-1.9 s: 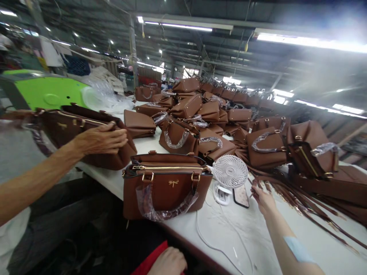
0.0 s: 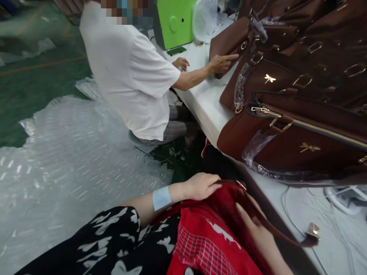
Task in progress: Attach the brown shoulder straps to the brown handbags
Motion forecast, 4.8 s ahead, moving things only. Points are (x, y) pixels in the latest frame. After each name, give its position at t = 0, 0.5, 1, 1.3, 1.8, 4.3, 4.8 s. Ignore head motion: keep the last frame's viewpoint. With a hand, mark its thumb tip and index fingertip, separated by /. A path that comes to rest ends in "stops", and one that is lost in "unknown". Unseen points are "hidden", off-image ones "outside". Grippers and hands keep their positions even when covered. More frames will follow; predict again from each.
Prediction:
brown shoulder strap: (249, 200) (219, 197) (219, 186) (224, 191) (227, 192) (229, 169) (237, 202)
left hand: (221, 188)/(220, 189) (218, 184)/(214, 186) (213, 183)/(206, 188) (222, 190)/(215, 195) (228, 201)/(226, 194) (227, 177)/(224, 176) (231, 207)/(237, 192)
right hand: (236, 209)/(233, 195) (222, 199)/(221, 182) (222, 194)/(221, 184) (223, 195)/(224, 186) (232, 197)/(236, 201) unknown

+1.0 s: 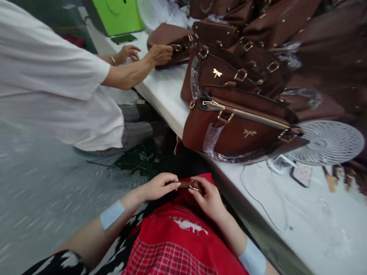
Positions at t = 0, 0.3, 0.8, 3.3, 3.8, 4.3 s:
brown shoulder strap: (188, 184) (193, 187) (196, 188) (193, 166) (206, 194) (188, 196)
left hand: (182, 182)/(176, 190) (191, 187)/(186, 194) (198, 196)/(196, 190) (192, 174)/(190, 174) (200, 202)/(205, 185) (165, 166)/(163, 179)
right hand: (191, 191)/(190, 181) (192, 192)/(192, 182) (200, 191)/(205, 194) unknown

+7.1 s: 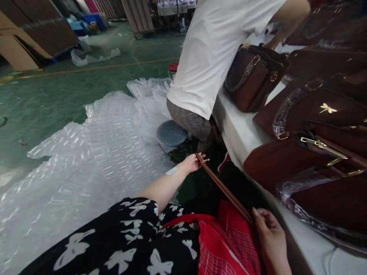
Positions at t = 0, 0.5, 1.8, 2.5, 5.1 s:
brown shoulder strap: (225, 189) (238, 210) (243, 217) (247, 215) outside
left hand: (202, 152)/(206, 157) (208, 170)/(205, 171) (205, 173)/(203, 181) (204, 157)/(208, 166) (316, 116)/(313, 124)
right hand: (252, 209)/(255, 215) (285, 230)/(279, 229) (288, 232)/(276, 236) (300, 240)/(280, 241) unknown

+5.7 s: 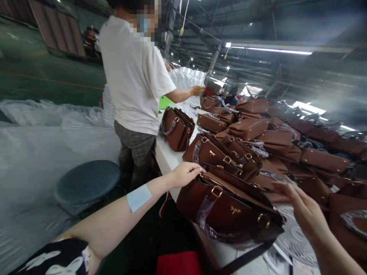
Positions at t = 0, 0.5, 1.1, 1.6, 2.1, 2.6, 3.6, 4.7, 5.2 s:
brown shoulder strap: (236, 191) (206, 180) (231, 186) (237, 191) (238, 189) (246, 198) (242, 192) (265, 198) (254, 198)
left hand: (202, 170)/(206, 175) (198, 166)/(197, 168) (196, 163)/(195, 166) (196, 176)/(192, 179) (195, 177)/(193, 180) (193, 175)/(192, 178) (196, 176)/(198, 174) (263, 200)/(248, 200) (230, 189)/(221, 189)
right hand: (283, 188)/(272, 186) (195, 175)/(194, 176) (196, 171)/(197, 176) (197, 171)/(198, 172) (196, 172)/(196, 174) (198, 176)/(197, 179) (276, 207)/(273, 217) (287, 201)/(275, 206) (272, 204)/(272, 212)

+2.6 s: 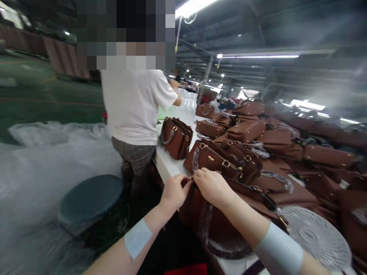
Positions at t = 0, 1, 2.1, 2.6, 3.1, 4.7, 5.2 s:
brown shoulder strap: (244, 199) (240, 194) (264, 198) (253, 199) (240, 195) stops
left hand: (192, 181)/(191, 184) (195, 181)/(197, 179) (263, 200)/(248, 202) (229, 192)/(221, 192) (213, 222)/(217, 212) unknown
right hand: (197, 181)/(196, 184) (278, 207)/(277, 218) (288, 200)/(277, 206) (274, 204)/(276, 213) (334, 266)/(320, 266) outside outside

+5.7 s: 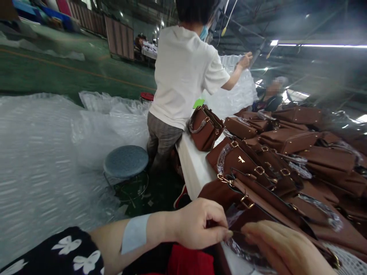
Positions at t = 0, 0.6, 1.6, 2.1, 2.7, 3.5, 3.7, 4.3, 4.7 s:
brown shoulder strap: (275, 208) (264, 205) (245, 186) (241, 185) (237, 183) (256, 199) (259, 199) (252, 190) (249, 189)
left hand: (232, 233)/(225, 238) (225, 180)/(228, 181) (239, 184)/(231, 185) (232, 181)/(233, 184) (234, 179)/(234, 179) (230, 176)/(231, 181) (234, 184)/(234, 186) (232, 167)/(230, 168) (224, 178)/(227, 177)

